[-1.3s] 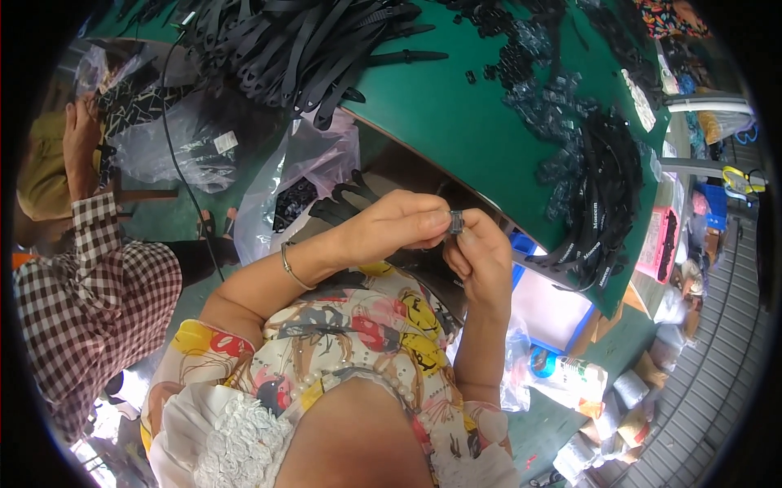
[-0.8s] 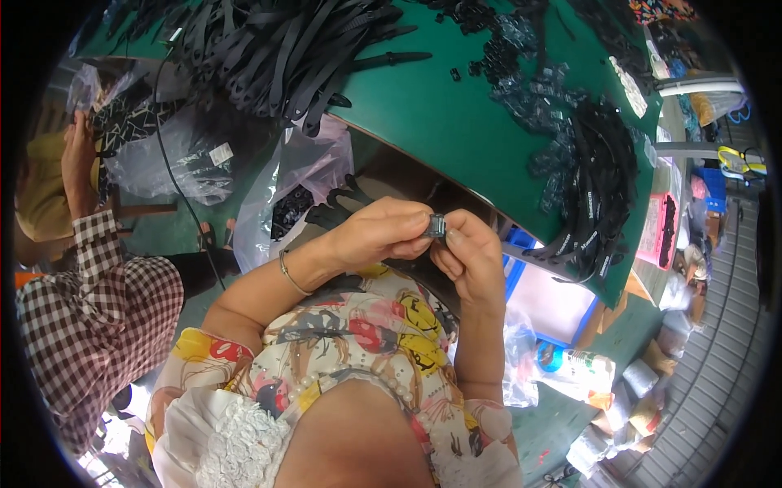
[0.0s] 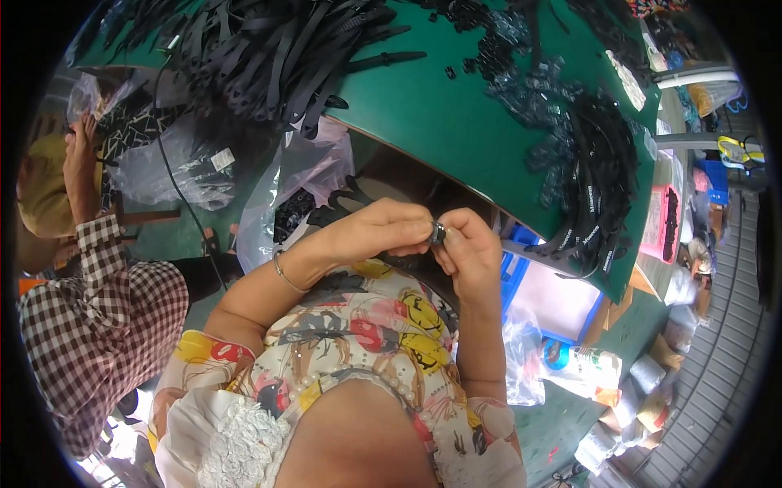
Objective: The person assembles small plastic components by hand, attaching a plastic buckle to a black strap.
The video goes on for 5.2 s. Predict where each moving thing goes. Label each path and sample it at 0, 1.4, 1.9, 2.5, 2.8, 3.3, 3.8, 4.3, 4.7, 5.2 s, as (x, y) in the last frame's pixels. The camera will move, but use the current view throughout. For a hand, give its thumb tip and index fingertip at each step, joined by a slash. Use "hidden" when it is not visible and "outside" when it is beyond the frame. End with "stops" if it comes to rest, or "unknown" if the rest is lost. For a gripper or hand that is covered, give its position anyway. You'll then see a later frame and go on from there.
translucent dark plastic buckle: (437, 233) (423, 239) (422, 245) (421, 252) (421, 256) (414, 230) (414, 230) (414, 230) (414, 230) hidden
black rubber strap: (440, 244) (430, 238) (439, 240) (439, 273) (452, 255) (450, 257) (451, 258) (451, 258) (451, 258) hidden
black rubber strap with white lettering: hidden hidden hidden hidden hidden hidden (580, 194) (655, 175) (676, 188) (446, 98)
plain black rubber strap: (371, 62) (371, 62) (371, 62) (371, 62) (371, 62) (371, 62) (371, 62) (371, 62) (370, 60) (434, 70)
left hand: (429, 224)/(418, 248) (418, 225)/(410, 236) (429, 256)/(419, 247) (416, 262)/(405, 287) (435, 227)/(429, 273) (356, 236)/(360, 221) (366, 206)/(364, 191) (362, 37)/(350, 29) (369, 37)/(369, 26) (398, 73)/(399, 65)
right hand: (448, 228)/(440, 227) (427, 250)/(432, 224) (440, 241)/(443, 254) (461, 276)/(453, 300) (446, 247)/(462, 239) (463, 275)/(470, 259) (577, 192)/(587, 186) (667, 171)/(661, 165) (699, 161)/(691, 148) (436, 87)/(432, 75)

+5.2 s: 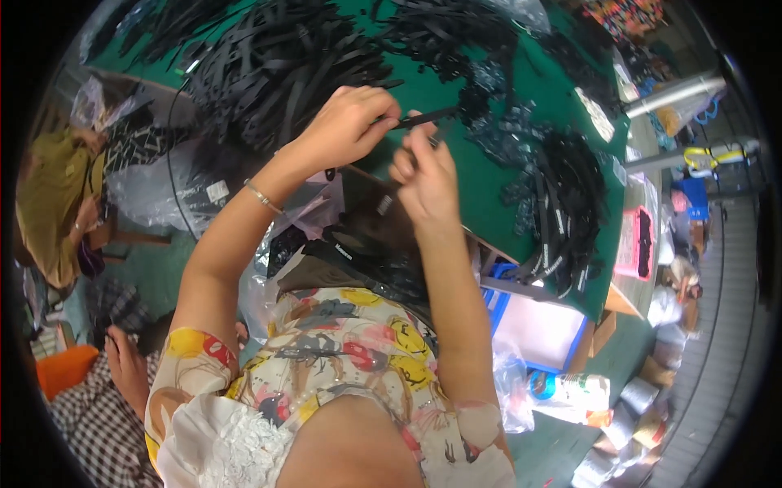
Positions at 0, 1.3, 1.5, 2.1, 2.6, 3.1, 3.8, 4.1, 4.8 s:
black rubber strap with white lettering: (428, 144) (493, 272) (459, 280) (430, 269) (427, 274) (428, 269) (426, 267) (424, 257) (416, 266)
plain black rubber strap: (418, 120) (521, 272) (485, 263) (457, 261) (458, 263) (461, 258) (463, 273) (448, 285) (443, 287)
translucent dark plastic buckle: hidden (483, 243) (450, 254) (424, 249) (423, 256) (424, 258) (412, 263) (404, 273) hidden
left hand: (388, 122)/(388, 114) (481, 232)/(488, 241) (445, 234)/(448, 246) (417, 227)/(423, 247) (416, 235)/(418, 255) (416, 239)/(416, 257) (416, 249)/(420, 255) (416, 253)/(413, 260) (412, 257)/(410, 260)
right hand: (419, 134)/(416, 123) (502, 272)/(498, 261) (464, 263)/(460, 253) (438, 262)/(431, 257) (435, 262)/(430, 258) (430, 261)/(434, 254) (447, 268)/(429, 253) (412, 275)/(424, 258) (410, 275)/(421, 255)

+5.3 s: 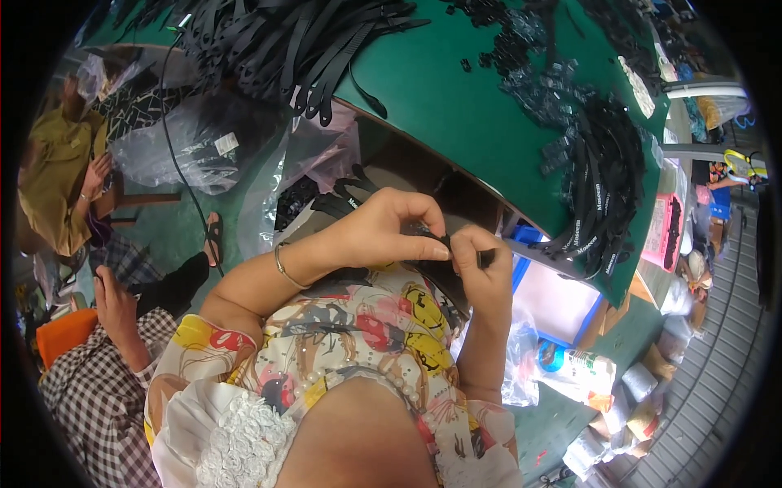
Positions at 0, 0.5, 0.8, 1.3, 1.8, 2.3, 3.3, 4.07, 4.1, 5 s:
black rubber strap with white lettering: (442, 243) (449, 272) (465, 254) (432, 238) (419, 211) hidden hidden hidden hidden hidden
plain black rubber strap: (485, 259) (509, 271) (516, 259) (486, 245) (467, 227) (465, 235) (459, 238) (443, 239) stops
translucent dark plastic buckle: hidden hidden (440, 251) (432, 181) (450, 202) (454, 203) (441, 229) (431, 243) (430, 243) hidden
left hand: (444, 246)/(439, 237) (436, 259)/(421, 275) (449, 234)/(441, 258) (432, 173)/(442, 178) (460, 221)/(459, 212) (441, 188)/(436, 221) (438, 231)/(435, 233) (437, 230)/(427, 239) (437, 230)/(426, 238) (437, 276)/(420, 280)
right hand: (455, 236)/(453, 247) (472, 268)/(458, 286) (476, 246)/(465, 270) (450, 230)/(444, 244) (464, 235)/(464, 222) (455, 227)/(467, 216) (469, 237)/(464, 235) (436, 249)/(449, 229) (434, 248)/(448, 228) (444, 262)/(441, 283)

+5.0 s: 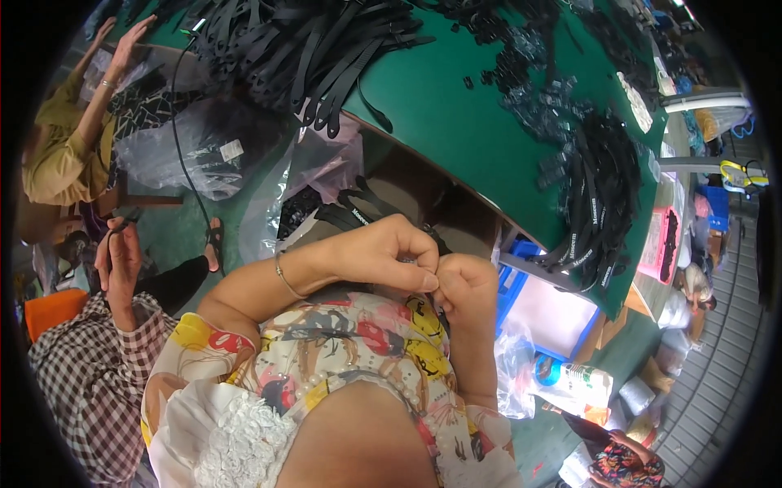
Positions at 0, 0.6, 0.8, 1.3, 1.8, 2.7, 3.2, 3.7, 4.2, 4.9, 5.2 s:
plain black rubber strap: (444, 249) (447, 251) (457, 241) (493, 277) (455, 267) (455, 267) (455, 267) hidden hidden hidden hidden
translucent dark plastic buckle: hidden hidden hidden (442, 255) (420, 241) (420, 241) (420, 241) hidden hidden hidden hidden
black rubber strap with white lettering: hidden hidden hidden hidden hidden (589, 197) (670, 234) (547, 240) (544, 259) (486, 233) (482, 239)
plain black rubber strap: hidden hidden hidden hidden hidden (382, 16) (430, 25) (581, 243) (580, 261) (520, 238) (512, 242)
translucent dark plastic buckle: hidden hidden hidden hidden hidden hidden hidden hidden (552, 173) (471, 218) (455, 217)
left hand: (435, 282)/(419, 286) (439, 239)/(428, 259) (438, 235)/(433, 253) (397, 251)/(414, 231) (370, 199)/(374, 182) (375, 15)/(381, 8) (429, 34)/(440, 21) (533, 213)/(539, 208) (535, 178)/(539, 168) (464, 194)/(460, 210) (452, 201)/(458, 217)
right hand: (442, 270)/(439, 290) (437, 253)/(452, 233) (442, 251)/(457, 227) (474, 279)/(485, 260) (570, 212)/(581, 205) (585, 193)/(589, 193) (654, 245)/(655, 227) (579, 234)/(570, 222) (559, 255)/(554, 246) (490, 235)/(485, 224) (489, 239)/(481, 228)

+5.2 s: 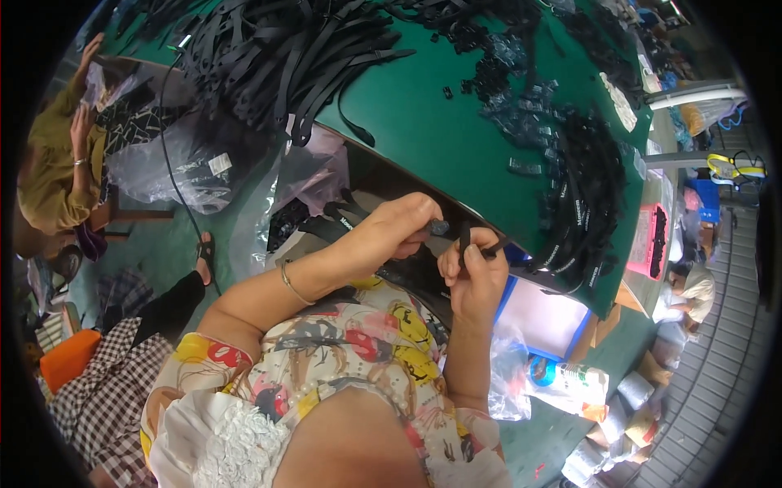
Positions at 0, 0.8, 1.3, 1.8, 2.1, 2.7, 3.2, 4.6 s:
black rubber strap with white lettering: (464, 248) (441, 253) (443, 253) (424, 251) (434, 254) (414, 262) (424, 287) hidden
plain black rubber strap: (494, 249) (479, 242) (492, 259) (477, 261) (475, 261) (458, 259) (484, 277) (452, 233)
translucent dark plastic buckle: (437, 227) (436, 239) (426, 246) (411, 255) hidden hidden hidden (426, 217)
left hand: (433, 212)/(440, 227) (428, 223)/(431, 237) (425, 237)/(428, 235) (422, 235)/(415, 242) (424, 243)/(413, 252) (424, 280)/(410, 266) (409, 270)/(395, 288) (414, 212)/(422, 237)
right hand: (471, 248)/(463, 237) (449, 244)/(445, 234) (473, 261)/(461, 261) (424, 259)/(433, 241) (423, 262)/(430, 243) (428, 263)/(430, 276) (444, 287)/(439, 304) (458, 238)/(443, 235)

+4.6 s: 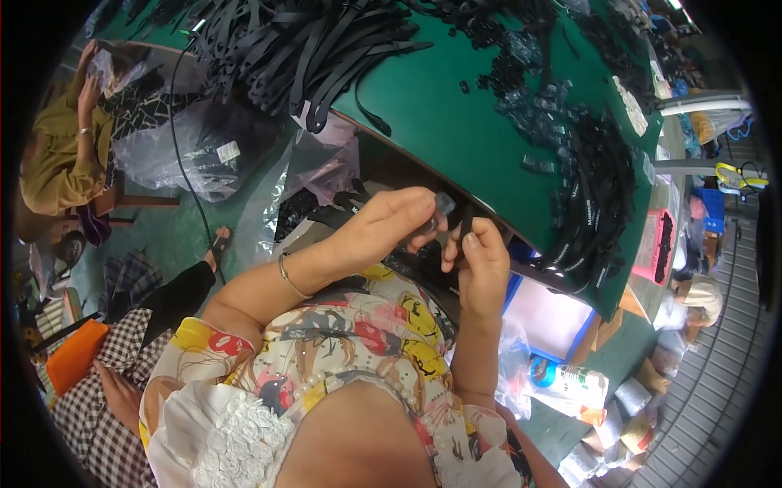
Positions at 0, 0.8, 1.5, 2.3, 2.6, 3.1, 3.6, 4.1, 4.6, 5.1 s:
black rubber strap with white lettering: hidden (401, 263) hidden hidden hidden hidden hidden hidden hidden (387, 233)
plain black rubber strap: (466, 226) (438, 253) (449, 241) (438, 242) (435, 241) (440, 246) (447, 241) (445, 278) (452, 264) (494, 266)
translucent dark plastic buckle: (441, 207) (436, 238) (430, 235) (421, 245) (418, 248) (429, 247) (426, 254) (423, 260) (419, 267) (443, 247)
left hand: (430, 201)/(436, 228) (426, 226)/(419, 252) (431, 230)/(434, 230) (429, 234)/(424, 239) (427, 237)/(428, 246) (426, 243)/(430, 250) (433, 247)/(432, 249) (437, 277)/(428, 281) (438, 242)/(431, 276) (395, 240)/(407, 226)
right hand: (471, 230)/(456, 227) (447, 237)/(436, 246) (460, 245)/(451, 241) (424, 249)/(436, 229) (431, 250)/(436, 230) (432, 257)/(439, 232) (435, 250)/(454, 229) (451, 268)/(438, 287) (465, 264)/(453, 275) (477, 271)/(491, 256)

